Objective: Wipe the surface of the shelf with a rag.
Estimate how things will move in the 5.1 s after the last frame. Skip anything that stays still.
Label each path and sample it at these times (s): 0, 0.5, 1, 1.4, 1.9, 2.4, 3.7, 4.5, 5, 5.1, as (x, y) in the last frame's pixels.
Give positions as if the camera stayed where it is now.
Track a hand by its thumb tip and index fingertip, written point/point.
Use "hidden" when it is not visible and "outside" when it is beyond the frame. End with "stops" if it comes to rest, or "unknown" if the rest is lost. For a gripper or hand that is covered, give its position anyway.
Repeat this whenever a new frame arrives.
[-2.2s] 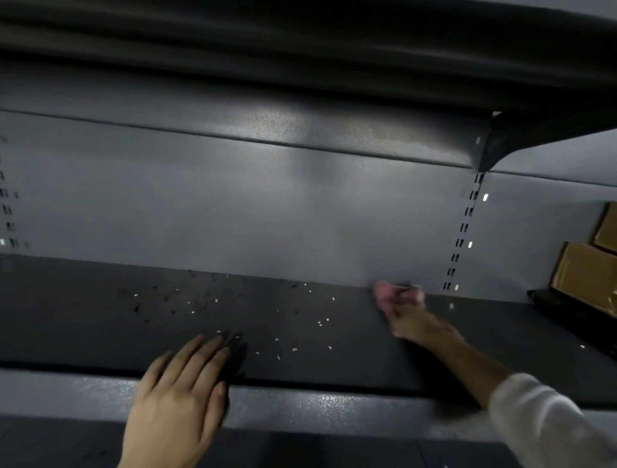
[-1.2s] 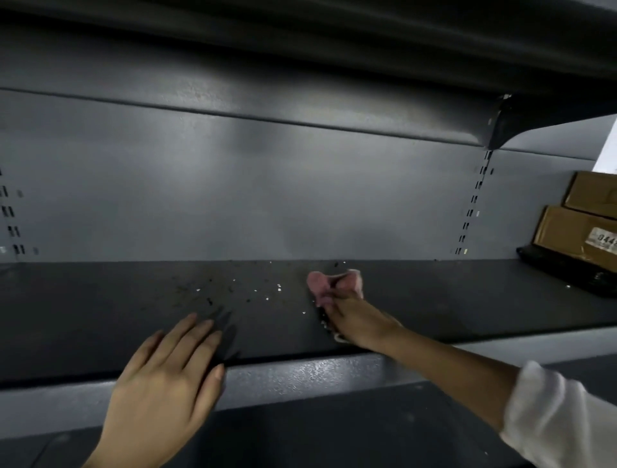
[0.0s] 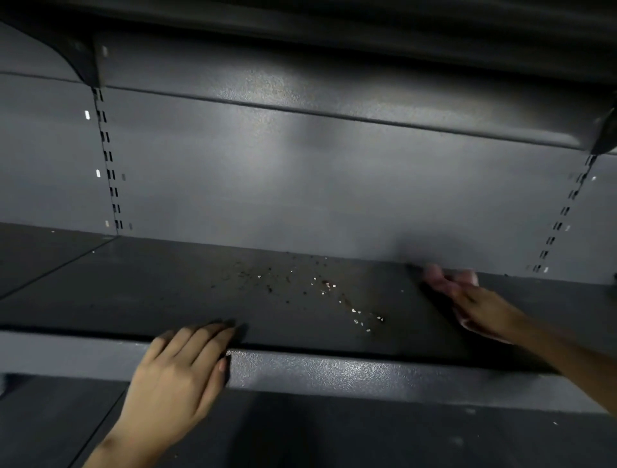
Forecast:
pink rag: (450, 284) (318, 282) (374, 258) (277, 270) (374, 256) (351, 276) (231, 255) (236, 261) (257, 245) (227, 246)
dark crumbs with white grains: (333, 294) (286, 293) (293, 294) (290, 296) (209, 300) stops
left hand: (230, 346)/(233, 332) (224, 345)/(228, 334) (212, 338)/(220, 328) (217, 339)/(219, 329) (148, 345)/(170, 339) (111, 335)/(137, 330) (108, 332)/(122, 334) (78, 327)/(94, 320) (50, 320)/(80, 334) (52, 324)/(80, 335)
right hand: (440, 288)/(431, 289) (316, 289)/(309, 290) (359, 267)/(361, 264) (285, 273)/(276, 280) (350, 261)/(353, 263) (347, 269)/(329, 277) (233, 264)/(227, 278) (248, 257)/(238, 268) (258, 249)/(251, 246) (226, 251)/(215, 252)

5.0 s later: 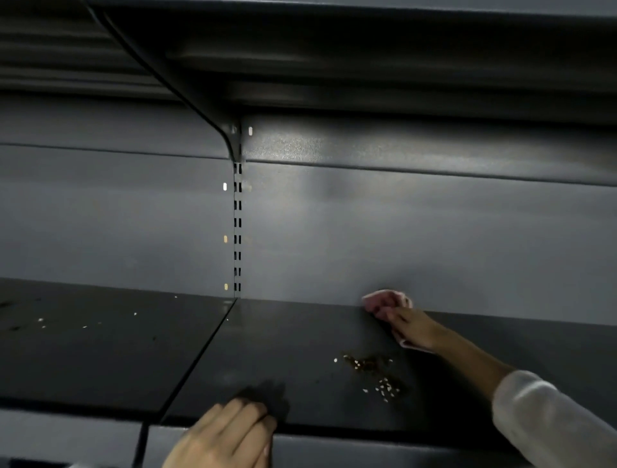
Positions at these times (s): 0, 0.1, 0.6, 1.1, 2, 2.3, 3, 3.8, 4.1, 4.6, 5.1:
pink rag: (388, 306) (364, 309) (466, 347) (322, 347) (307, 328) (380, 324) (300, 300) (326, 312) (278, 325) (310, 345) (185, 328)
dark crumbs with white grains: (374, 373) (374, 373) (374, 373) (304, 370) (261, 353) (263, 357) (263, 357) (263, 357) (257, 354) (271, 363) (167, 352)
left hand: (275, 417)/(273, 425) (273, 421)/(272, 425) (242, 406)/(242, 400) (221, 418)/(220, 422) (163, 423)/(176, 410) (154, 415)/(167, 408) (154, 415)/(179, 421) (142, 417)/(165, 418) (96, 414)/(132, 422) (73, 427)/(98, 430) (62, 418)/(92, 416)
right hand: (392, 310)/(379, 306) (365, 315)/(350, 316) (469, 368)/(451, 356) (326, 341)/(322, 347) (287, 326)/(302, 313) (362, 328)/(368, 330) (308, 301)/(303, 314) (337, 300)/(329, 303) (275, 321)/(272, 320) (306, 337)/(315, 348) (178, 323)/(200, 323)

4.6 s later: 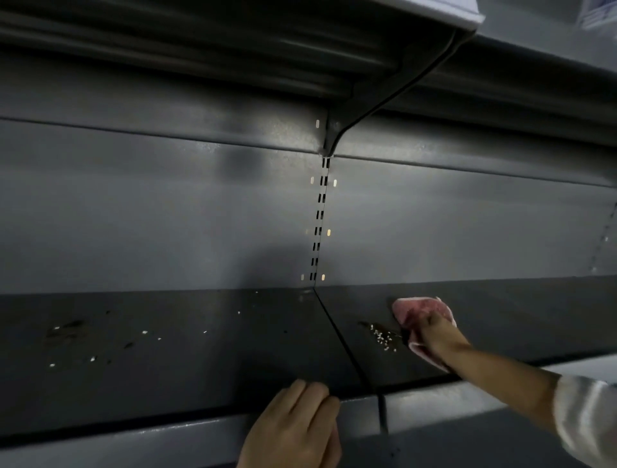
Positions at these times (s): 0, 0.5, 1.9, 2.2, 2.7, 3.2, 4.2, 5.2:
pink rag: (420, 316) (311, 317) (255, 329) (251, 299) (215, 294) (289, 283) (278, 334) (77, 334)
dark crumbs with white grains: (383, 337) (291, 343) (233, 363) (210, 367) (210, 367) (210, 367) (210, 367) (35, 357)
left hand: (327, 411)/(333, 412) (311, 407)/(313, 403) (198, 404)/(194, 403) (161, 402)/(166, 399) (156, 405)/(160, 413) (131, 410)/(130, 411) outside/(8, 437) outside
right hand: (423, 309)/(418, 318) (314, 313)/(316, 312) (245, 355)/(249, 356) (253, 291)/(245, 296) (221, 292)/(213, 308) (289, 265)/(286, 280) (278, 341)/(274, 353) (65, 340)/(90, 334)

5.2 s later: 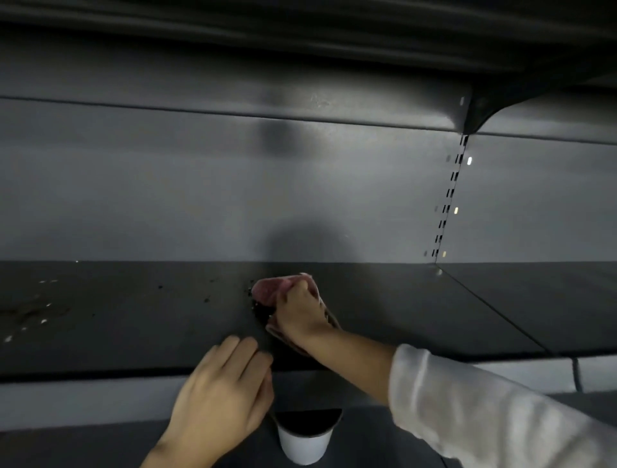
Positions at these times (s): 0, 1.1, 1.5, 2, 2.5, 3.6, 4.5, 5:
pink rag: (282, 292) (314, 249) (287, 272) (331, 254) (262, 308) (242, 278) (244, 249) (138, 295)
dark crumbs with white grains: (259, 309) (274, 322) (274, 322) (274, 322) (250, 329) (151, 324) (151, 324) (155, 333)
left hand: (263, 362)/(259, 365) (217, 350)/(213, 359) (220, 354)/(217, 360) (185, 361)/(187, 362) (143, 374)/(147, 376) (40, 375)/(54, 376) (49, 367)/(59, 380) (43, 361)/(55, 380)
right hand: (281, 296)/(287, 294) (302, 243)/(304, 254) (289, 272)/(286, 262) (324, 250)/(333, 255) (255, 301)/(251, 293) (231, 281)/(235, 270) (244, 246)/(245, 248) (146, 289)/(134, 297)

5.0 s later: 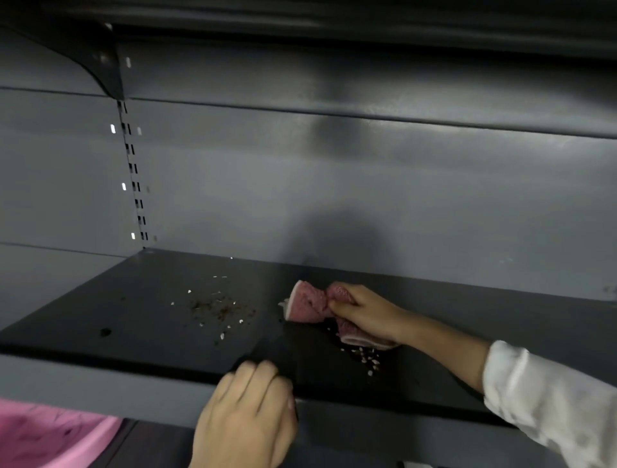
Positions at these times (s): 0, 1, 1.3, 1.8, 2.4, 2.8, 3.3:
pink rag: (321, 306) (392, 298) (418, 333) (287, 310) (263, 291) (316, 257) (212, 289)
dark crumbs with white grains: (361, 354) (328, 347) (328, 347) (259, 340) (271, 348) (146, 334) (146, 334)
left hand: (286, 374)/(278, 389) (243, 389)/(241, 401) (171, 371)/(168, 379) (154, 363)/(155, 376) (164, 365)/(165, 369) (127, 338)/(129, 366) (126, 348)/(129, 364)
right hand: (324, 300)/(321, 308) (393, 290)/(390, 301) (408, 335)/(411, 337) (293, 306)/(287, 307) (268, 288)/(259, 294) (314, 251)/(312, 257) (215, 281)/(210, 289)

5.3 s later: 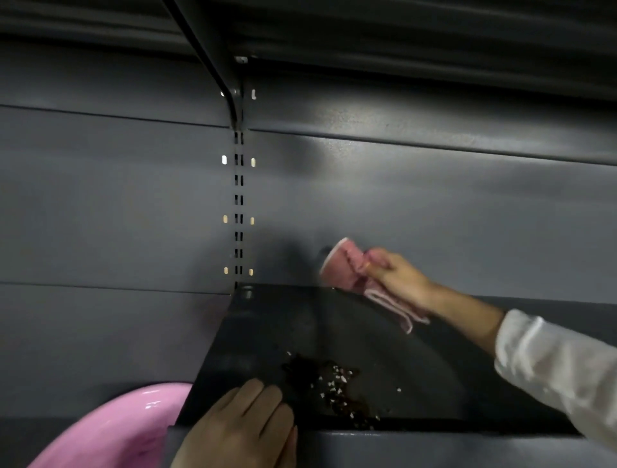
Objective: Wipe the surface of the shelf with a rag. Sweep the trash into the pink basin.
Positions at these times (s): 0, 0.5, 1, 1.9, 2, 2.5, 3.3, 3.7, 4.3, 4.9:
pink rag: (357, 272) (331, 288) (321, 320) (317, 324) (350, 295) (318, 365) (348, 367) (398, 356) (297, 318) (311, 332)
dark crumbs with white grains: (330, 384) (330, 384) (330, 384) (330, 384) (330, 384) (336, 402) (337, 405) (302, 405) stops
right hand: (360, 265)/(356, 271) (335, 279)/(336, 285) (327, 314)/(321, 320) (324, 312)/(315, 317) (354, 281)/(346, 285) (319, 352)/(318, 362) (351, 361)/(342, 365) (406, 363)/(392, 357) (295, 308)/(288, 302) (312, 325)/(296, 325)

